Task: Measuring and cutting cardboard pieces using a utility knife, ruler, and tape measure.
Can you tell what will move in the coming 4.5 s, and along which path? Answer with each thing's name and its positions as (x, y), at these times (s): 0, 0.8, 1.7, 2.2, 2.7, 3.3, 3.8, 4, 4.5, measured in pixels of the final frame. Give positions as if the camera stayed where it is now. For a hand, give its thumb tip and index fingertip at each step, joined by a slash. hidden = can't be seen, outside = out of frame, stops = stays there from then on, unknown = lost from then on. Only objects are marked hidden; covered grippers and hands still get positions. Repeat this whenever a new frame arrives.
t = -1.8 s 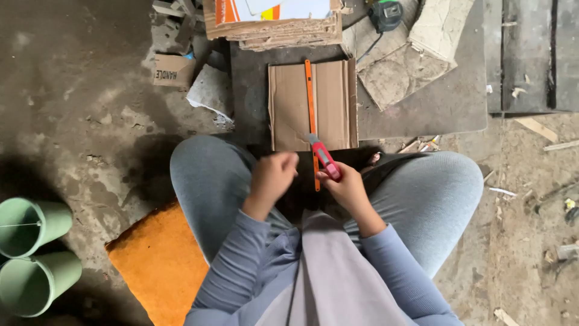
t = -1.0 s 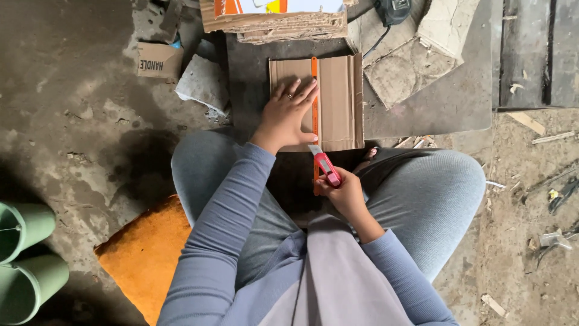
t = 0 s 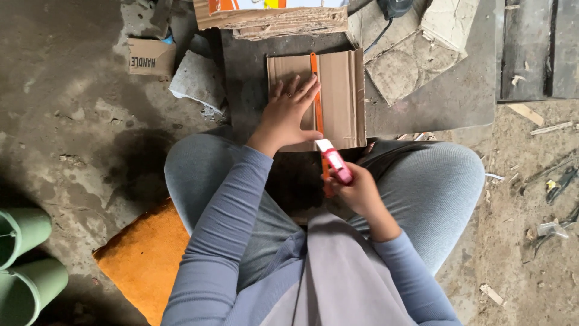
red utility knife: (335, 163) (459, 74) (456, 65) (327, 185) (308, 200) (316, 197) (318, 209) stops
orange hacksaw blade ruler: (320, 125) (399, 80) (392, 84) stops
green and black tape measure: (397, 6) (397, 6) (416, 69) (342, 162) (334, 170) (324, 168) stops
left hand: (322, 141)/(319, 84) (302, 127)/(306, 84) (294, 129)/(297, 81) (304, 131)/(298, 87) (292, 172)/(310, 110) (304, 165)/(320, 113) (311, 169)/(320, 113) (307, 166)/(319, 113) (308, 160)/(321, 111)
right hand: (325, 184)/(326, 175) (458, 95)/(458, 96) (420, 69)/(454, 41) (334, 170)/(340, 181) (323, 175)/(331, 190) (317, 178)/(330, 192) stops

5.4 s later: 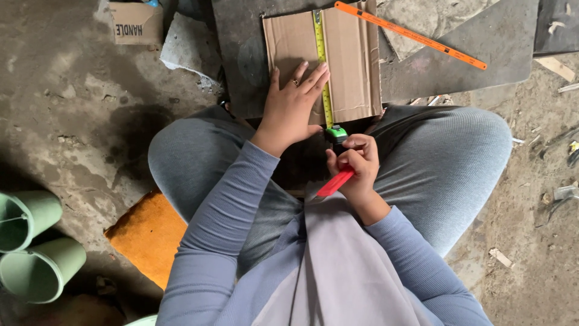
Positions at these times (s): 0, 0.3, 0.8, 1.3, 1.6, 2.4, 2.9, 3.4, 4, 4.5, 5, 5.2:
red utility knife: (335, 183) (334, 185) (333, 184) (331, 178) (373, 162) outside (396, 40) (338, 61) (335, 38) (361, 24) stops
orange hacksaw blade ruler: (411, 34) (411, 34) (411, 34) (411, 34) (411, 34) (411, 34) (410, 31) (331, 91) (317, 78) stops
green and black tape measure: (337, 137) (335, 136) (337, 136) (337, 138) (348, 137) outside outside stops
left hand: (318, 132)/(327, 73) (321, 130)/(330, 71) (320, 129)/(330, 71) (319, 128)/(330, 71) (322, 135)/(333, 66) (325, 131)/(324, 66) (325, 129)/(325, 65) (302, 105)/(294, 45) (327, 117)/(319, 54) (320, 99)/(314, 36) (324, 103)/(317, 37) (323, 104)/(318, 36)
right hand: (332, 149)/(343, 165) (330, 150)/(342, 165) (329, 151)/(343, 165) (331, 149)/(342, 163) (354, 138)/(368, 153) outside (411, 33)/(408, 35) (334, 78)/(339, 77) (325, 65)/(340, 69) (341, 47)/(356, 61) stops

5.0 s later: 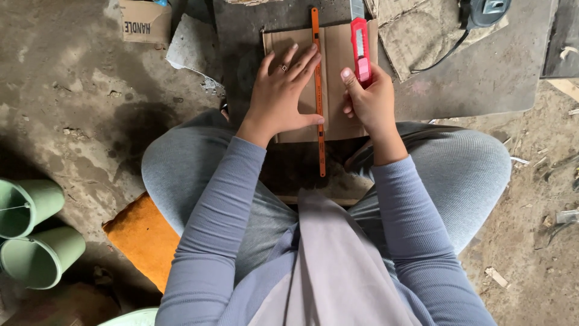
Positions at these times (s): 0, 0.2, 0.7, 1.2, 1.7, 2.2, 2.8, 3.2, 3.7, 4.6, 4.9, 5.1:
red utility knife: (360, 48) (363, 47) (388, 49) (385, 49) (383, 50) (386, 50) (383, 49) (384, 48) (382, 39) (327, 39) stops
square brown cardboard piece: (322, 82) (322, 81) (322, 74) (321, 73) (321, 72) (321, 72) (322, 70) (322, 70) stops
left hand: (323, 120)/(319, 56) (322, 121)/(320, 55) (323, 114)/(320, 46) (324, 129)/(321, 61) (326, 128)/(321, 60) (315, 147)/(320, 62) (330, 130)/(321, 59) (329, 131)/(323, 58) stops
right hand: (343, 68)/(354, 82) (344, 66)/(354, 82) (360, 61)/(364, 74) (358, 62)/(361, 73) (357, 61)/(361, 72) (358, 62)/(360, 72) (355, 60)/(361, 71) (356, 60)/(364, 49) (375, 60)/(366, 66) (326, 79)/(334, 40) (331, 77)/(334, 39) (322, 78)/(331, 39)

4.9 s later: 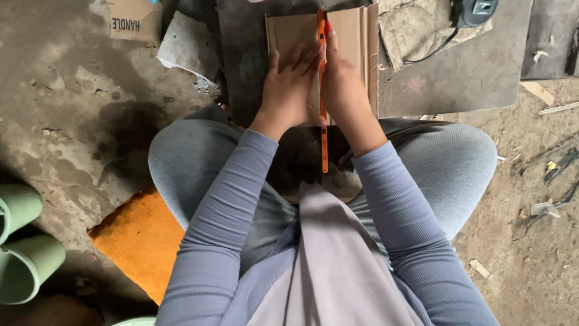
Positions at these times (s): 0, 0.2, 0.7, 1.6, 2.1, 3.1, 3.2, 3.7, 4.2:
red utility knife: (328, 31) (326, 31) (326, 33) (358, 127) (349, 129) (350, 127) (350, 127) (355, 128) (357, 127)
left hand: (327, 128)/(321, 48) (328, 127)/(323, 50) (325, 129)/(323, 49) (323, 74)/(321, 28) (323, 79)/(323, 25) (326, 110)/(322, 35) (326, 113)/(323, 35) (327, 115)/(322, 34) (330, 116)/(323, 35)
right hand: (331, 72)/(334, 34) (322, 73)/(332, 34) (330, 72)/(332, 34) (329, 141)/(342, 146) (324, 142)/(328, 139) (324, 143)/(331, 141) (325, 143)/(331, 141) (329, 142)/(337, 142) (331, 142)/(341, 144)

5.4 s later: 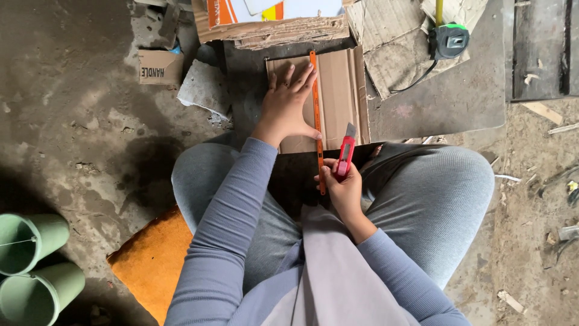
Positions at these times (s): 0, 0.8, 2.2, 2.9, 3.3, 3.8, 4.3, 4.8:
red utility knife: (346, 154) (349, 155) (338, 89) (319, 74) (319, 78) (320, 82) (321, 91) (321, 103)
right hand: (324, 167)/(332, 171) (326, 167)/(328, 163) (339, 111)/(350, 80) (323, 106)/(324, 74) (313, 128)/(325, 81) (322, 115)/(325, 82) (325, 122)/(324, 89) (326, 135)/(326, 103)

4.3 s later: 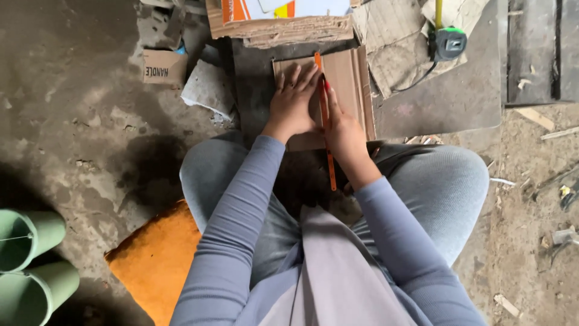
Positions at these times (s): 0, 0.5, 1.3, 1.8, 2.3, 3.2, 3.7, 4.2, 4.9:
red utility knife: (327, 87) (327, 98) (328, 112) (329, 114) (329, 115) (329, 106) (330, 120) (331, 128) (334, 150)
right hand: (330, 117)/(330, 85) (331, 130)/(331, 98) (332, 140)/(334, 114) (333, 142)/(333, 115) (331, 143)/(333, 117) (329, 136)/(333, 109) (334, 149)/(333, 121) (335, 157)/(336, 128) (339, 183)/(337, 153)

